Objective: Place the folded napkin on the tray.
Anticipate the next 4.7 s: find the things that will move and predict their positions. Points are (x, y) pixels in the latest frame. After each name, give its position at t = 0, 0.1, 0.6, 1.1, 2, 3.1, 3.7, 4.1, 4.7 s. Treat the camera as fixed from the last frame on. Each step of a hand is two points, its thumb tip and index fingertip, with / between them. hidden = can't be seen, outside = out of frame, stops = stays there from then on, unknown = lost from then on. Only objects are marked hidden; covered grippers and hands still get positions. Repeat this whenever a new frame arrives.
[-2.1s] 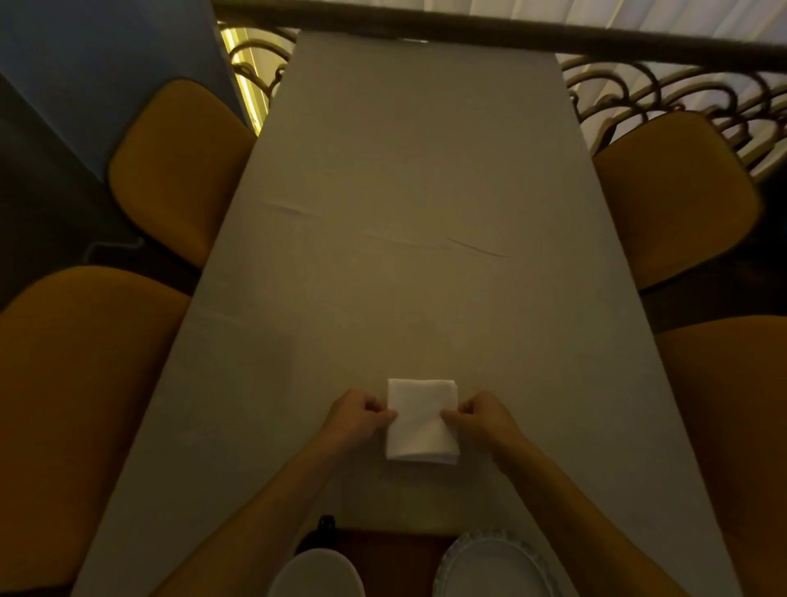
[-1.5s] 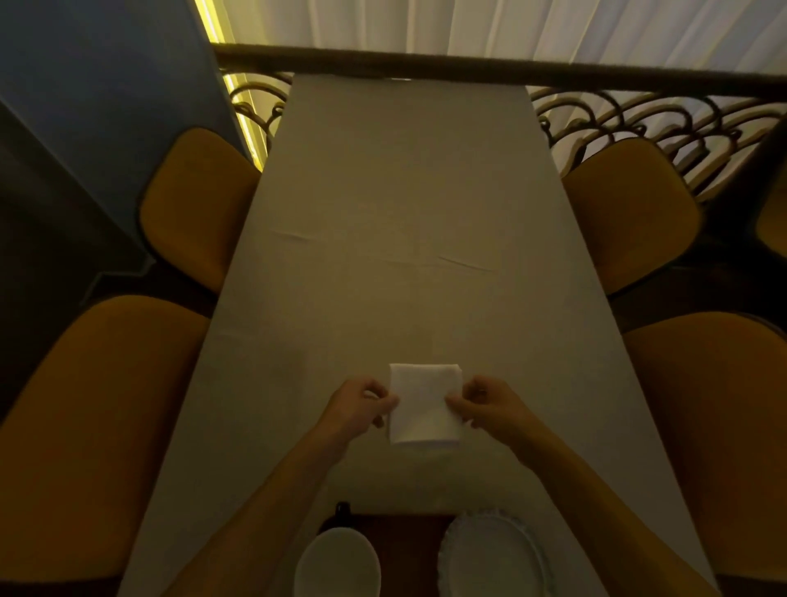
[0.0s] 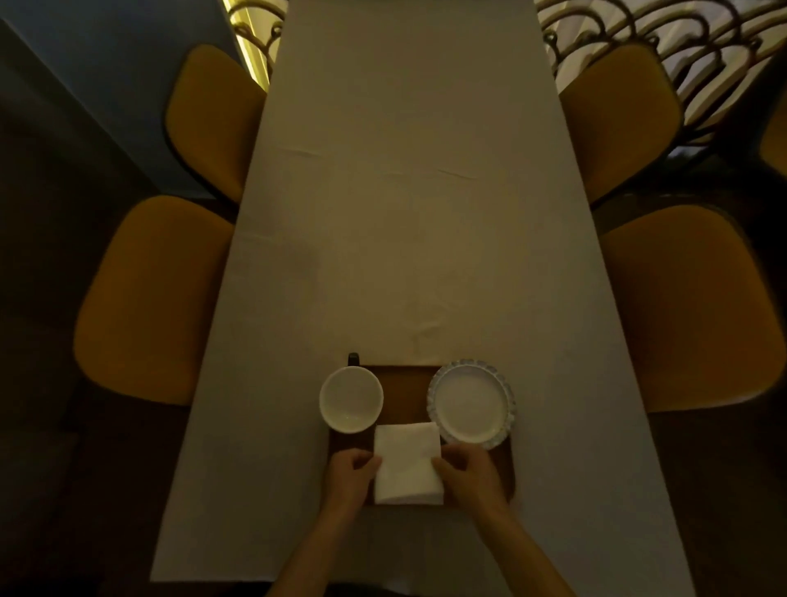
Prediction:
left hand: (380, 461)/(378, 460) (376, 462)/(369, 460) (376, 459)/(366, 454) (382, 495)/(375, 489) (389, 492)/(380, 436) (329, 440)/(336, 440) (325, 417)/(322, 440) (318, 401)/(318, 415) (322, 399)/(318, 412)
right hand: (431, 464)/(434, 457) (426, 466)/(433, 461) (427, 460)/(435, 462) (427, 488)/(435, 487) (419, 494)/(417, 430) (444, 440)/(438, 450) (377, 393)/(389, 403) (375, 408)/(382, 420) (380, 392)/(388, 412)

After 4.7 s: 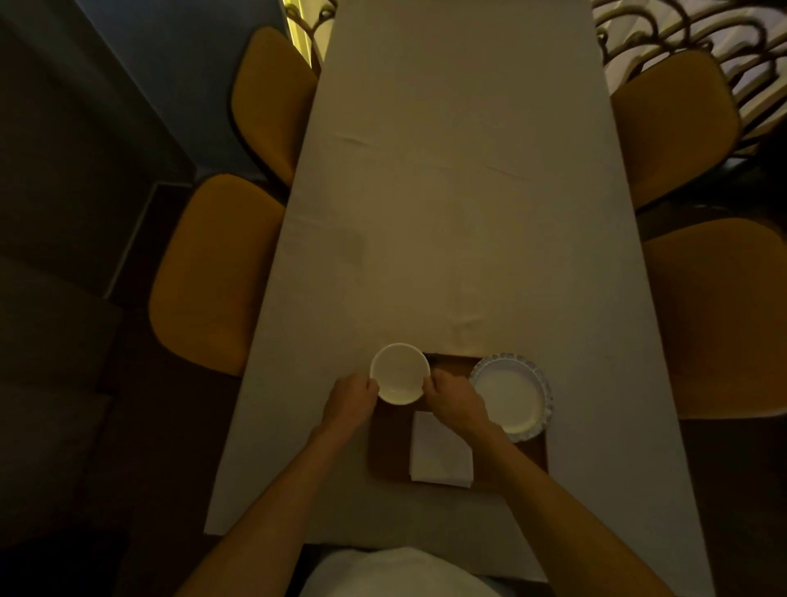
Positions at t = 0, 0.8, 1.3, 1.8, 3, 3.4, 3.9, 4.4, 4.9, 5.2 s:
left hand: (370, 380)/(365, 392) (372, 369)/(368, 384) (371, 365)/(365, 379) (369, 367)/(364, 378) (394, 382)/(385, 397) (451, 410)/(443, 424) (464, 386)/(462, 399) (467, 396)/(463, 407) (470, 385)/(468, 397) (471, 403)/(467, 415)
right hand: (426, 377)/(433, 398) (426, 380)/(432, 402) (423, 379)/(435, 373) (427, 375)/(436, 396) (471, 392)/(475, 412) (535, 416)/(542, 434) (557, 405)/(558, 421) (549, 393)/(547, 405) (552, 409)/(546, 407) (551, 389)/(547, 401)

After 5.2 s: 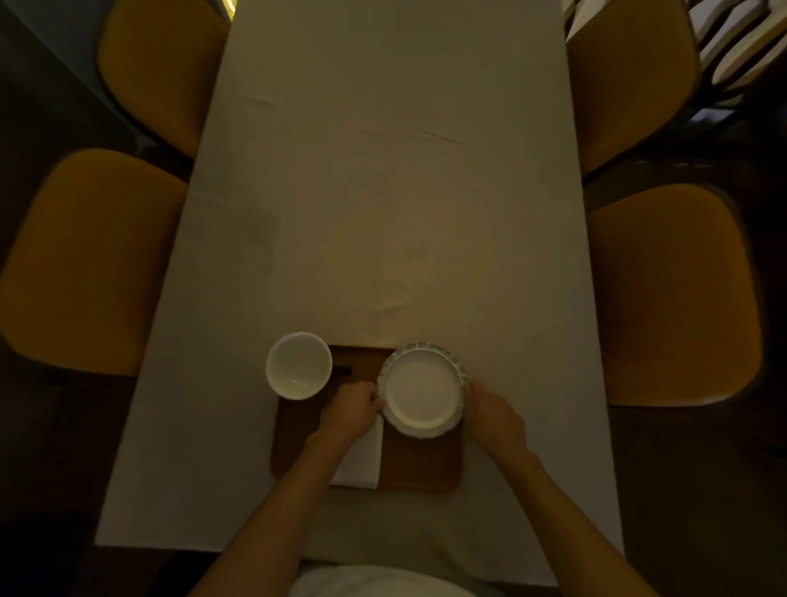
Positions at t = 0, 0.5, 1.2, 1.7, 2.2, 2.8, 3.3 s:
left hand: (383, 399)/(372, 413) (377, 387)/(373, 402) (334, 420)/(330, 434) (322, 443)/(310, 451) (327, 445)/(310, 450) (325, 472)/(326, 413) (321, 472)/(325, 414)
right hand: (464, 383)/(464, 394) (463, 402)/(463, 400) (442, 404)/(447, 415) (363, 472)/(386, 475) (369, 455)/(387, 464) (359, 472)/(370, 423) (363, 474)/(370, 422)

